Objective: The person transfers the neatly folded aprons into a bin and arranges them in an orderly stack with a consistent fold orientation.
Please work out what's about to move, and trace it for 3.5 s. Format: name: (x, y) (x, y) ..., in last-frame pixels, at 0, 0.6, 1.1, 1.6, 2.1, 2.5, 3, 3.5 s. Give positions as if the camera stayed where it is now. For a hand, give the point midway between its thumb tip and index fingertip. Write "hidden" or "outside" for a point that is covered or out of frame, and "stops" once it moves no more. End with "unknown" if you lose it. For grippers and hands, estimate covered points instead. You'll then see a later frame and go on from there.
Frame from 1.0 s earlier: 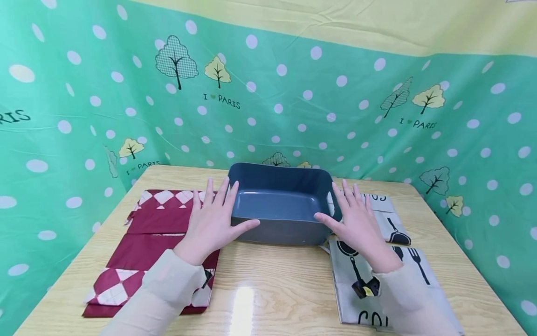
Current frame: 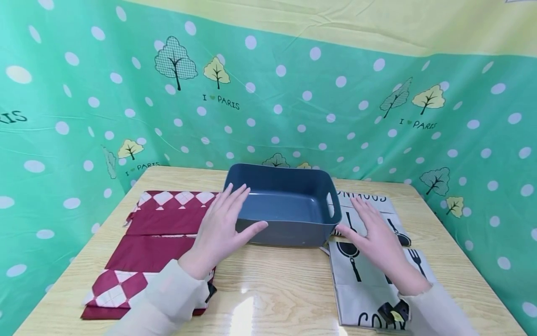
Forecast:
left hand: (254, 207) (267, 215) (275, 226) (289, 240) (300, 246) (305, 250) (308, 250) (315, 254)
right hand: (344, 211) (362, 214) (376, 221) (385, 232) (395, 244) (402, 251) (410, 255) (415, 258)

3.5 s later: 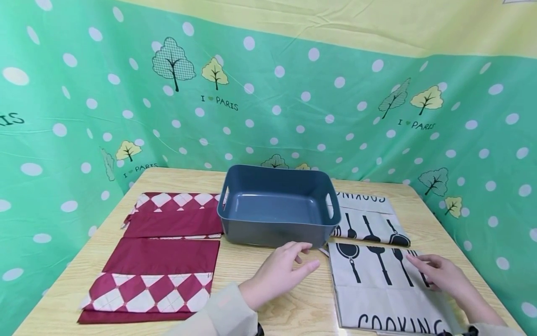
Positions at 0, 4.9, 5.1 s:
white apron with utensil print: (386, 286) (370, 257) (365, 254)
left hand: (314, 255) (323, 243) (316, 239)

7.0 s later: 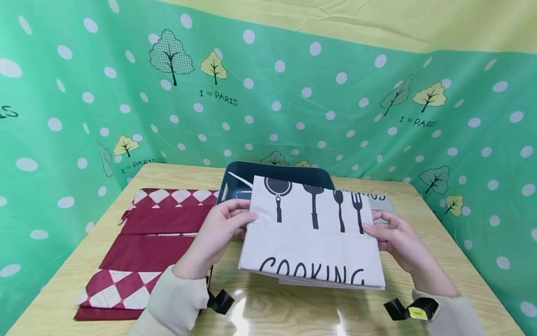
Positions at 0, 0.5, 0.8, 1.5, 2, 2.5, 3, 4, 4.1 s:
white apron with utensil print: (312, 231) (300, 222) (295, 216) (292, 204) (288, 194) (286, 192) (284, 184) (274, 209) (274, 209)
left hand: (252, 212) (241, 204) (236, 197) (236, 184) (234, 176) (235, 172) (235, 164) (228, 174) (227, 174)
right hand: (365, 227) (352, 214) (346, 206) (343, 196) (340, 185) (333, 182) (330, 174) (327, 179) (327, 177)

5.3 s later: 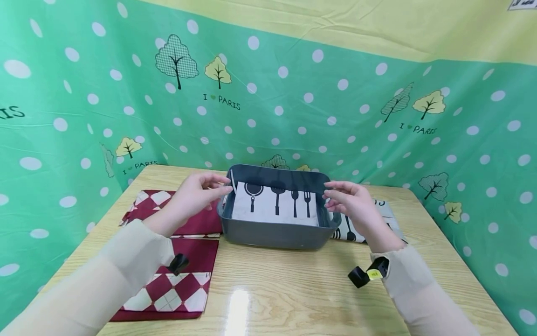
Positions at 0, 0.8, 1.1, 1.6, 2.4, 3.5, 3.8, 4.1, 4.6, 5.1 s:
left hand: (226, 186) (223, 201) (220, 209) (213, 219) (206, 231) (182, 243) (173, 243) (165, 244) (152, 244) (134, 242)
right hand: (324, 188) (316, 200) (310, 207) (302, 219) (283, 238) (265, 253) (257, 255) (252, 257) (242, 261) (236, 265)

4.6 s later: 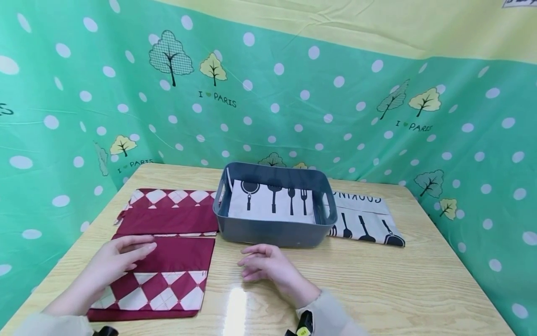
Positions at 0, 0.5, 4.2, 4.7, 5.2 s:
maroon apron with diamond pattern: (145, 273) (145, 273) (158, 275) (161, 276) (164, 274)
left hand: (147, 243) (129, 242) unknown
right hand: (238, 259) (232, 264) (202, 276) (205, 273) (208, 270)

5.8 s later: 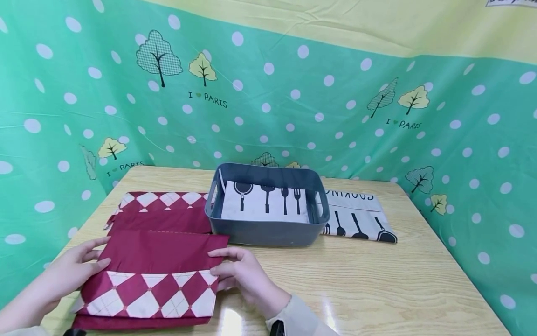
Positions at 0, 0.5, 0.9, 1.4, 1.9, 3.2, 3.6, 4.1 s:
maroon apron with diamond pattern: (159, 273) (161, 270) (165, 263) (174, 255) (186, 245) (226, 220) (238, 214) (249, 209)
left hand: (103, 252) (104, 245) (104, 236) (110, 230) (119, 222) (156, 198) (168, 193) (189, 194)
right hand: (203, 266) (209, 259) (216, 254) (228, 240) (243, 225) (288, 197) (297, 196) (302, 193)

